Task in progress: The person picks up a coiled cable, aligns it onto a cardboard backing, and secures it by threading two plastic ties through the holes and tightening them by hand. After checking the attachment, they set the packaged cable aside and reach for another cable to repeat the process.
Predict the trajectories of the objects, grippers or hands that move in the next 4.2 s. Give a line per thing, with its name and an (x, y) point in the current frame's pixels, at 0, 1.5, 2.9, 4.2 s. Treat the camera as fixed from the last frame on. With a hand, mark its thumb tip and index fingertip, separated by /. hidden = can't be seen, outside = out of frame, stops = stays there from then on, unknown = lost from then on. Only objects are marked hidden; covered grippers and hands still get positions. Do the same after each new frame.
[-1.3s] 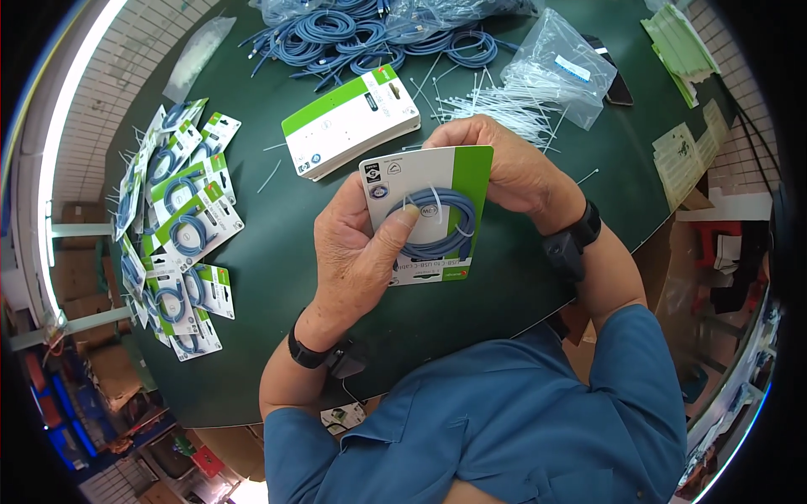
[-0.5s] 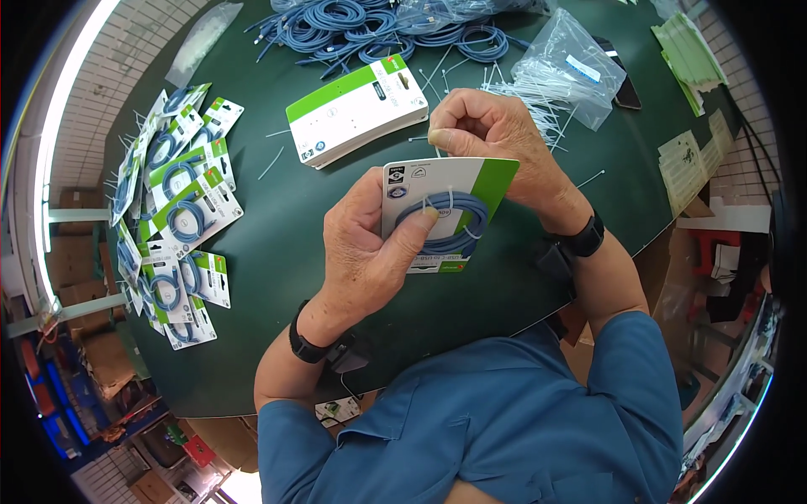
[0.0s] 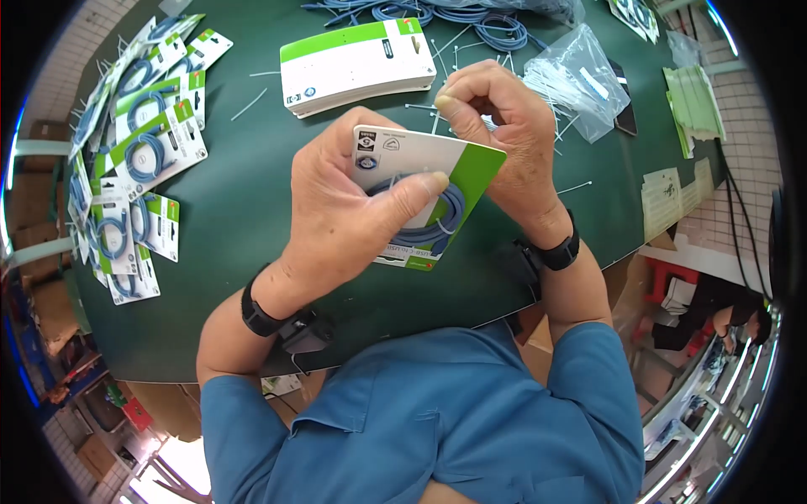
green and white card with blue cable tied on: (422, 195) (401, 143) (416, 135) (130, 84)
left hand: (438, 186)/(412, 150) (386, 125)/(372, 80) (420, 177)/(426, 161) (146, 126)/(159, 108)
right hand: (435, 105)/(448, 102) (426, 124)/(413, 119) (429, 109)/(415, 110) (459, 105)/(427, 112)

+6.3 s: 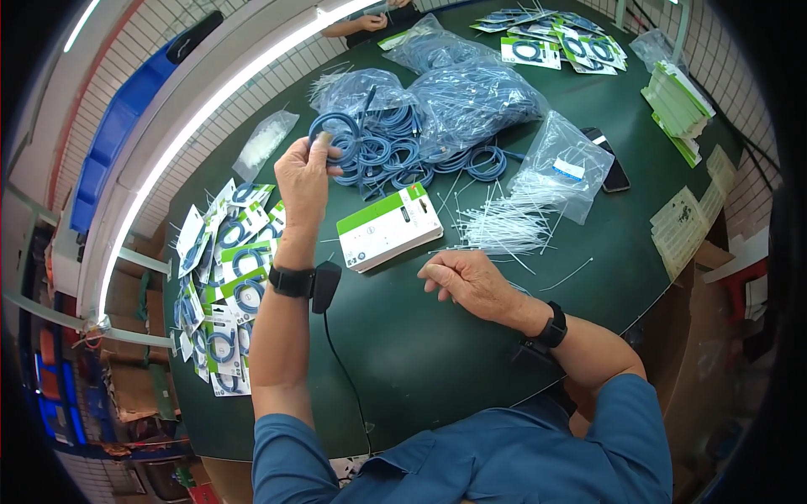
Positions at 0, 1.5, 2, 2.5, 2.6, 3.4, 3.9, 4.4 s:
coiled blue cable: (335, 141) (439, 228) (407, 265) (414, 279) (415, 280) (419, 309) (410, 292) (407, 265)
left hand: (327, 135)/(336, 142) (383, 259)/(397, 240) (360, 267)/(390, 248) (363, 259)/(393, 243) (364, 256)/(395, 242) (419, 306)/(421, 288) (408, 292)/(393, 258) (453, 311)/(435, 263)
right hand: (427, 270)/(420, 280) (465, 220)/(433, 226) (441, 252)/(413, 249) (440, 251)/(413, 253) (441, 250)/(414, 257) (418, 317)/(433, 325) (418, 302)/(428, 314) (428, 261)/(434, 292)

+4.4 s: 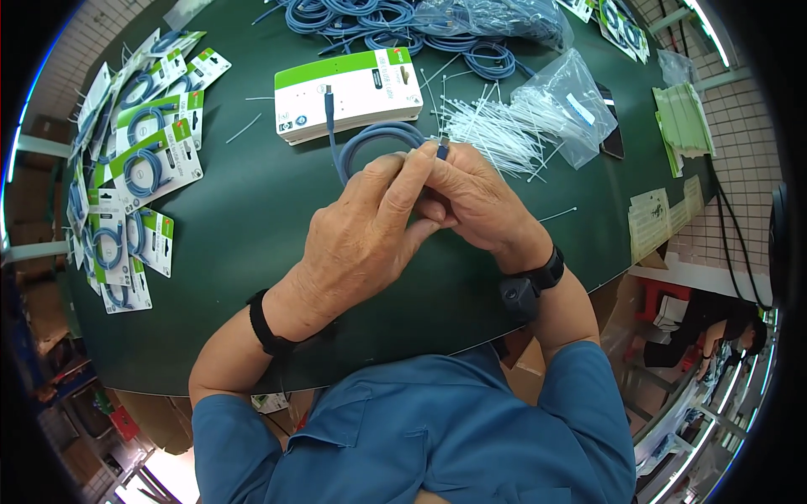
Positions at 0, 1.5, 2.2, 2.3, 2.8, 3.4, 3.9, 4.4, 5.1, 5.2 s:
coiled blue cable: (381, 146) (392, 203) (409, 154) (417, 145) (436, 112) (470, 87) (371, 153) (376, 148) (358, 175) (362, 166)
green and white backing card: (347, 91) (347, 91) (347, 91) (347, 91) (362, 82) (365, 83) (376, 202) (342, 216) (359, 186) (362, 177)
left hand: (422, 223)/(433, 153) (371, 248)/(402, 238) (380, 213)/(405, 199) (386, 202)/(409, 181) (354, 122)/(355, 57) (321, 89)/(333, 63) (346, 217)/(355, 202) (364, 259)/(370, 239) (360, 224)/(373, 200) (362, 218)/(376, 192)
right hand: (417, 148)/(410, 192) (409, 251)/(411, 213) (423, 211)/(427, 183) (428, 199)/(432, 172) (439, 162)/(445, 130) (470, 138)/(473, 110) (382, 191)/(372, 170) (381, 192)/(382, 173) (388, 221)/(370, 204) (388, 217)/(373, 197)

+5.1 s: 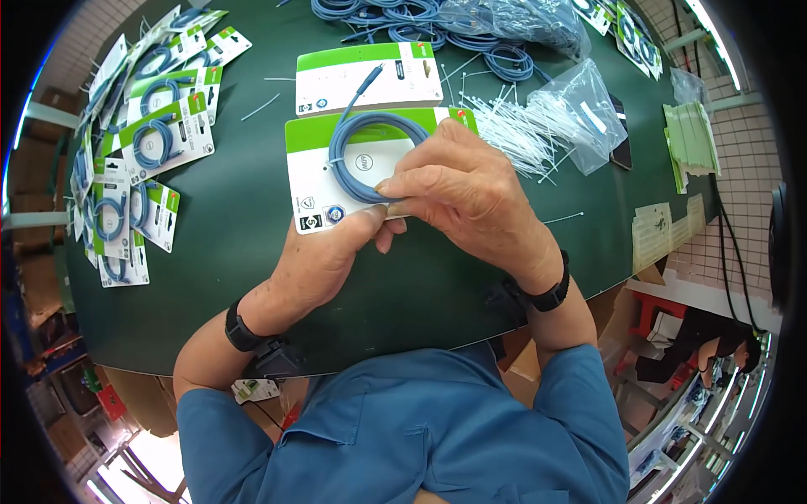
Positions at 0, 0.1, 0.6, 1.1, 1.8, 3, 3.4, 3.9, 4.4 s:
coiled blue cable: (378, 155) (383, 147) (374, 149) (368, 156) (375, 161) (302, 109) (309, 109) (379, 224) (495, 341)
green and white backing card: (378, 166) (381, 158) (372, 161) (365, 172) (374, 176) (321, 119) (333, 119) (378, 204) (434, 280)
white plastic zip tie: hidden hidden hidden hidden hidden (461, 180) (431, 177) (488, 104) (474, 158)
left hand: (375, 206)/(390, 183) (378, 199)/(393, 175) (376, 156)/(376, 153) (365, 158)/(363, 152) (372, 157)/(373, 157) (299, 113)/(302, 108) (306, 114)/(303, 103) (346, 192)/(340, 161) (397, 286)/(424, 260)
right hand: (403, 205)/(389, 184) (404, 200)/(392, 177) (388, 205)/(380, 178) (387, 212)/(379, 187) (391, 214)/(388, 192) (468, 180)/(474, 176) (439, 180)/(448, 173) (486, 118)/(491, 113) (469, 159)/(475, 152)

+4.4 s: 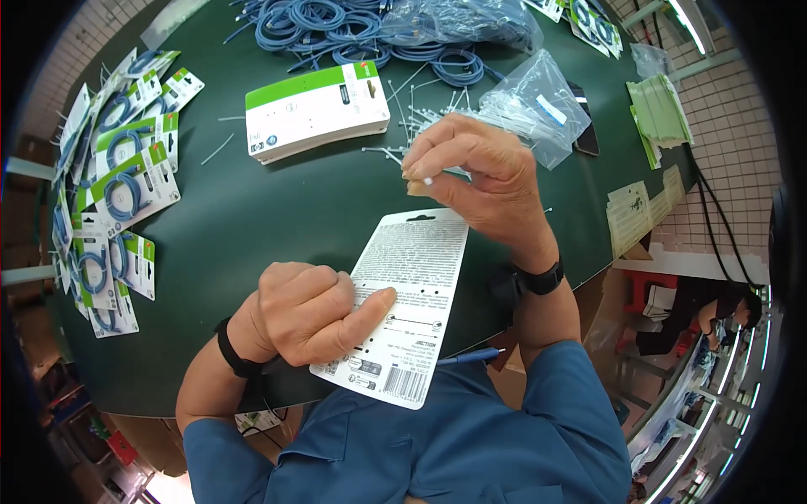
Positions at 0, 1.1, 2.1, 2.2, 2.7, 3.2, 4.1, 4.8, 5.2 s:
coiled blue cable: (467, 358) (482, 373) (482, 377) (482, 378) (485, 377) (493, 353) (347, 132) (327, 121) (338, 127)
green and white backing card: (397, 306) (403, 327) (403, 331) (403, 331) (405, 334) (406, 323) (357, 133) (336, 125) (345, 129)
white plastic zip tie: (420, 180) (451, 244) (446, 240) (446, 239) (429, 286) (421, 249) (350, 196) (338, 229) (350, 254)
left hand: (365, 315)/(382, 289) (379, 329)/(401, 307) (380, 330)/(402, 309) (379, 330)/(402, 308) (379, 328)/(402, 307) (382, 315)/(400, 289) (338, 139)/(322, 129) (322, 127)/(318, 112) (331, 135)/(326, 119)
right hand: (416, 182)/(420, 175) (425, 261)/(437, 245) (425, 258)/(436, 236) (424, 257)/(435, 235) (409, 295)/(417, 276) (404, 275)/(407, 258) (372, 202)/(368, 193) (342, 257)/(346, 259) (351, 227)/(341, 228)

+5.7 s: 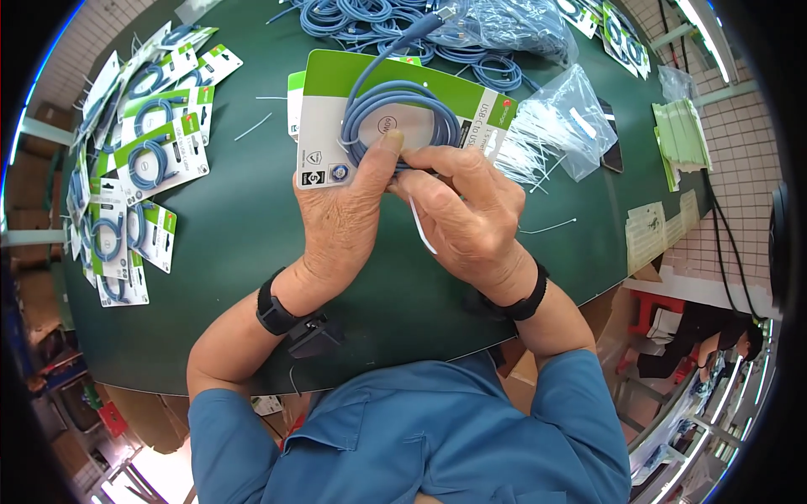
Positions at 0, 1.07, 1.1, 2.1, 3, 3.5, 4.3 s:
coiled blue cable: (401, 126) (400, 115) (401, 114) (396, 116) (395, 117) (420, 137) (417, 133)
green and white backing card: (403, 126) (393, 115) (392, 114) (391, 117) (394, 118) (416, 137) (411, 126)
white plastic zip tie: (419, 222) (411, 240) (411, 240) (421, 219) (416, 224) (445, 134) (416, 192)
left hand: (392, 137)/(376, 115) (378, 132)/(356, 95) (378, 132)/(355, 95) (371, 135)/(347, 99) (376, 137)/(355, 100) (405, 152)/(395, 122) (403, 148)/(396, 130)
right hand: (410, 179)/(408, 172) (395, 206)/(398, 199) (395, 206)/(397, 199) (392, 206)/(416, 191) (388, 215)/(413, 205) (436, 149)/(443, 136) (431, 193)/(417, 187)

